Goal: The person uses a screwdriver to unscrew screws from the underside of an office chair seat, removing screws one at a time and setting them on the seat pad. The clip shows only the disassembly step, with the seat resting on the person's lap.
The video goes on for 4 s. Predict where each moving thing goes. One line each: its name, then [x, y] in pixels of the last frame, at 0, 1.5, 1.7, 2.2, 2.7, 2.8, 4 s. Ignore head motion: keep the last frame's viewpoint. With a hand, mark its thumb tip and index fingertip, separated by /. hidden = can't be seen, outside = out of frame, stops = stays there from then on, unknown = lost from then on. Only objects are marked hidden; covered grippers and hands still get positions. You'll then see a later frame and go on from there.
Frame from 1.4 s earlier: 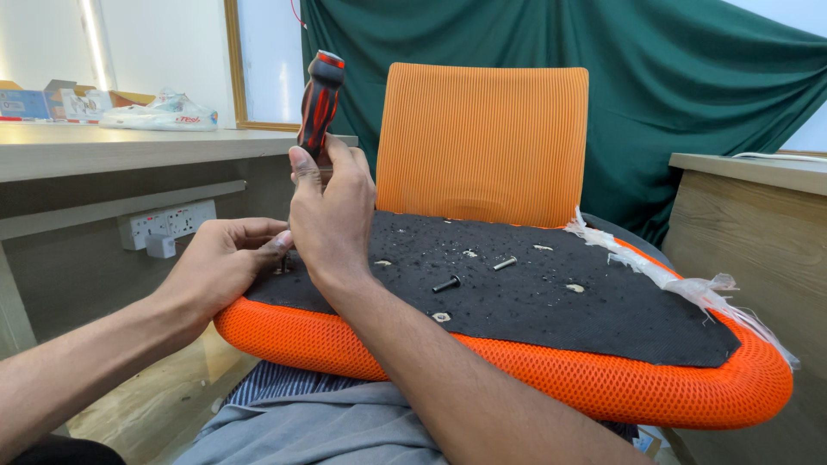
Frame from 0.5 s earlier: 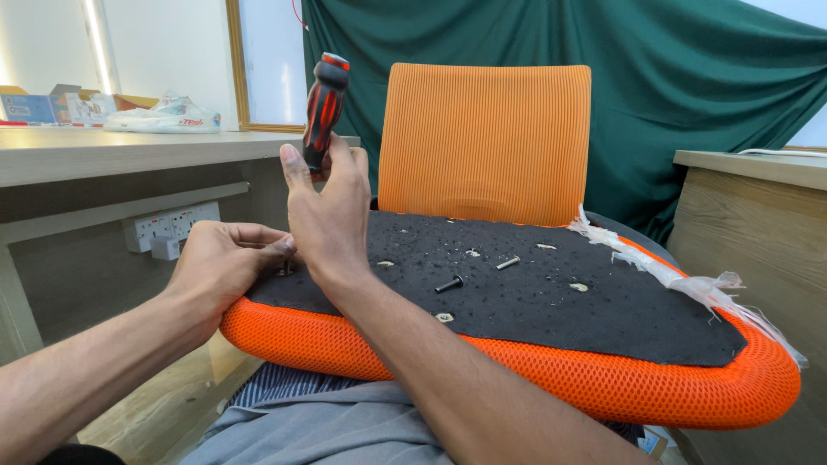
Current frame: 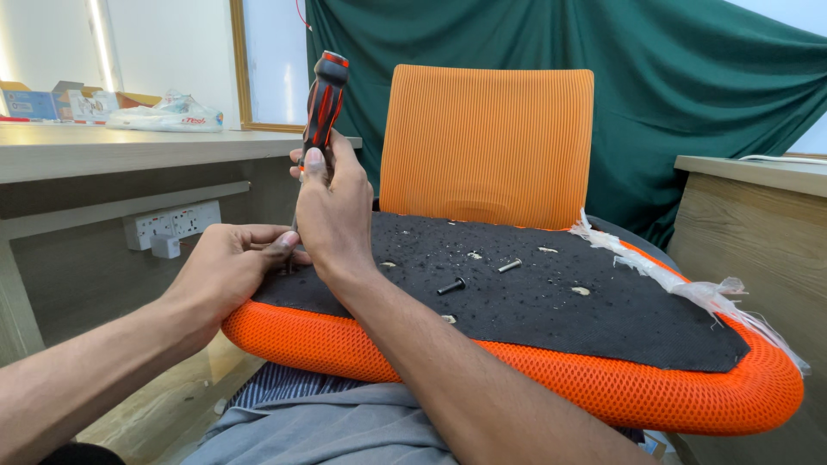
left hand: [293, 236]/[311, 244] [297, 239]/[308, 241] [301, 243]/[302, 243] [298, 226]/[308, 220] [301, 232]/[298, 227] [303, 234]/[299, 230] [307, 234]/[302, 233]
right hand: [309, 148]/[309, 128] [301, 146]/[310, 142] [305, 144]/[308, 126] [307, 146]/[304, 130] [303, 147]/[305, 137] [301, 147]/[304, 140] [291, 155]/[314, 126]

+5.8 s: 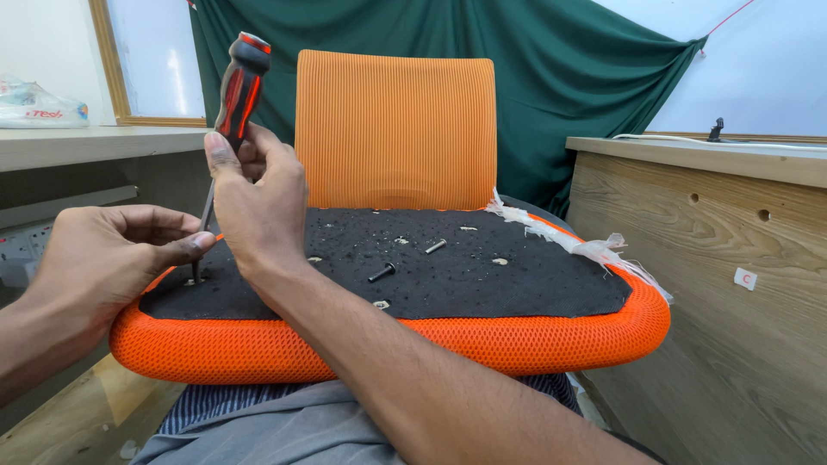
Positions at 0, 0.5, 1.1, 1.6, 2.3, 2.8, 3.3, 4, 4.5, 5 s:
red and black screwdriver: [227, 138] [221, 134] [225, 138] [226, 138] [235, 142] [234, 141] [246, 140] [217, 135] [217, 135] [201, 131]
left hand: [205, 246]/[200, 237] [196, 238]/[215, 240] [213, 241]/[206, 246] [187, 242]/[205, 228] [210, 275]/[203, 266] [209, 276]/[208, 271] [194, 267]/[206, 266] [193, 232]/[216, 235] [210, 235]/[210, 236] [208, 231]/[206, 228]
right hand: [216, 139]/[220, 135] [218, 138]/[207, 138] [206, 142]/[203, 138] [211, 146]/[211, 137] [218, 144]/[218, 139] [216, 142]/[219, 139] [238, 141]/[233, 135] [218, 131]/[204, 117] [197, 132]/[209, 122] [180, 135]/[190, 131]

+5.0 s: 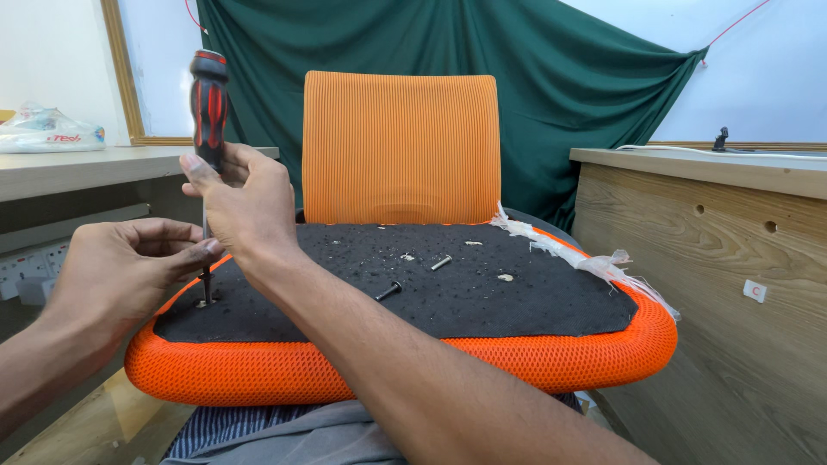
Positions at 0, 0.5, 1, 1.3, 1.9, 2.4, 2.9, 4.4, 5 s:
red and black screwdriver: [208, 155] [204, 148] [204, 149] [209, 155] [197, 141] [207, 162] [388, 131] [590, 221] [479, 175]
orange chair seat with black underside: [401, 302] [401, 302] [401, 302] [401, 302] [401, 302] [401, 302] [401, 302] [379, 321] [393, 351]
dark metal screw: [207, 289] [206, 289] [204, 289] [205, 287] [211, 287] hidden hidden [362, 393] [362, 393]
left hand: [213, 251]/[211, 248] [210, 255]/[216, 256] [202, 244]/[210, 242] [203, 254]/[197, 243] [208, 245]/[216, 236] [235, 276]/[234, 266] [271, 287]/[271, 270] [241, 240]/[204, 263] [226, 253]/[212, 267]
right hand: [188, 159]/[197, 155] [202, 152]/[202, 149] [200, 158]/[200, 152] [214, 149]/[210, 136] [191, 148]/[192, 135] [224, 157]/[207, 154] [356, 101]/[345, 129] [562, 235]/[576, 241] [484, 201]/[492, 206]

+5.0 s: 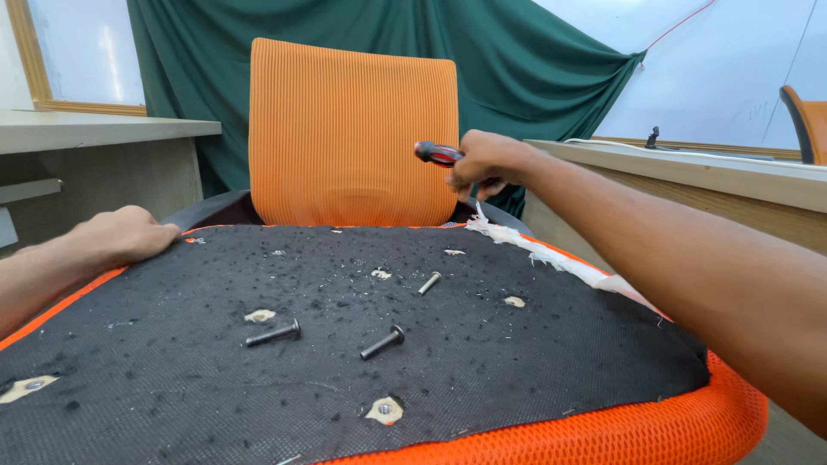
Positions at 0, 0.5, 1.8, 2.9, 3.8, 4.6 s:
red and black screwdriver: [450, 158] [367, 223] [340, 163] [336, 190] [329, 185] [311, 177]
orange chair seat with black underside: [359, 336] [358, 346] [354, 379] stops
small metal screw: [278, 252] [278, 252] [278, 252] [278, 252] [278, 252] [284, 279]
left hand: [170, 235]/[152, 251] [197, 223]/[203, 237] [267, 273]/[278, 270] [268, 243]/[269, 264] [274, 260]/[285, 254] [282, 262]/[284, 268]
right hand: [454, 184]/[461, 189] [368, 247]/[375, 245] [326, 163]/[327, 160] [300, 208]/[313, 221] [290, 212]/[312, 209] [276, 216]/[306, 218]

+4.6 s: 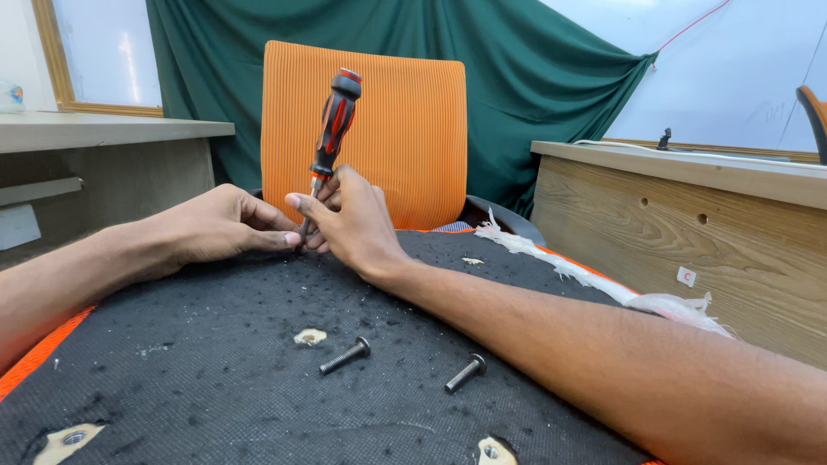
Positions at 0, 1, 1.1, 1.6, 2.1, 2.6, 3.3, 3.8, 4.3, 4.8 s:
red and black screwdriver: [324, 160] [307, 152] [304, 147] [290, 146] [291, 152] [300, 154] [304, 158] [316, 158] stops
left hand: [296, 241]/[297, 248] [306, 247]/[298, 247] [307, 247]/[298, 246] [304, 247]/[299, 248] [296, 219]/[309, 218] [298, 225]/[308, 223] [308, 234]/[297, 231] [304, 221]/[312, 241] [306, 210]/[308, 238] [310, 220]/[310, 245]
right hand: [291, 196]/[319, 200] [304, 145]/[294, 153] [302, 141]/[293, 151] [283, 153]/[278, 151] [300, 155]/[279, 155] [283, 142]/[295, 142] [293, 140]/[291, 145] [311, 150]/[309, 144] [316, 136]/[313, 127] [326, 131]/[312, 120]

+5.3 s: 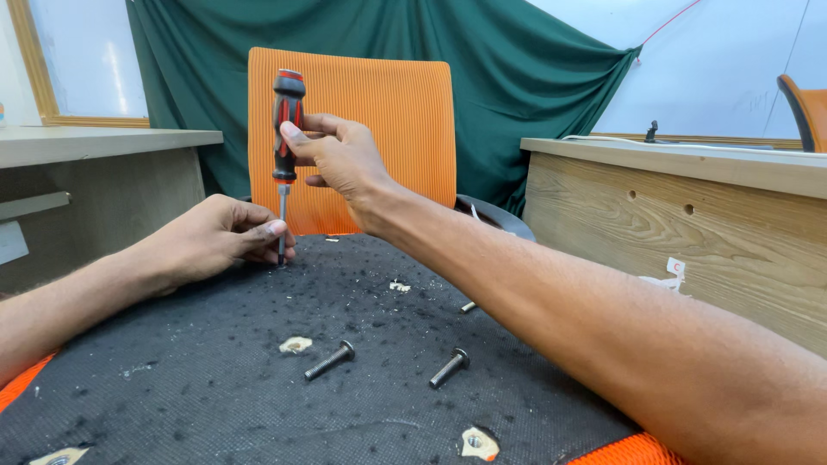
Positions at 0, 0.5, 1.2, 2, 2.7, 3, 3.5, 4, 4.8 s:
left hand: [288, 225]/[288, 254] [287, 223]/[290, 248] [286, 234]/[290, 250] [251, 261]/[289, 247] [281, 265]/[288, 259] stops
right hand: [285, 126]/[282, 133] [281, 135]/[280, 140] [285, 138]/[280, 129] [291, 128]/[284, 135] [269, 125]/[279, 134] [281, 128]/[287, 133] [277, 139]/[285, 140] stops

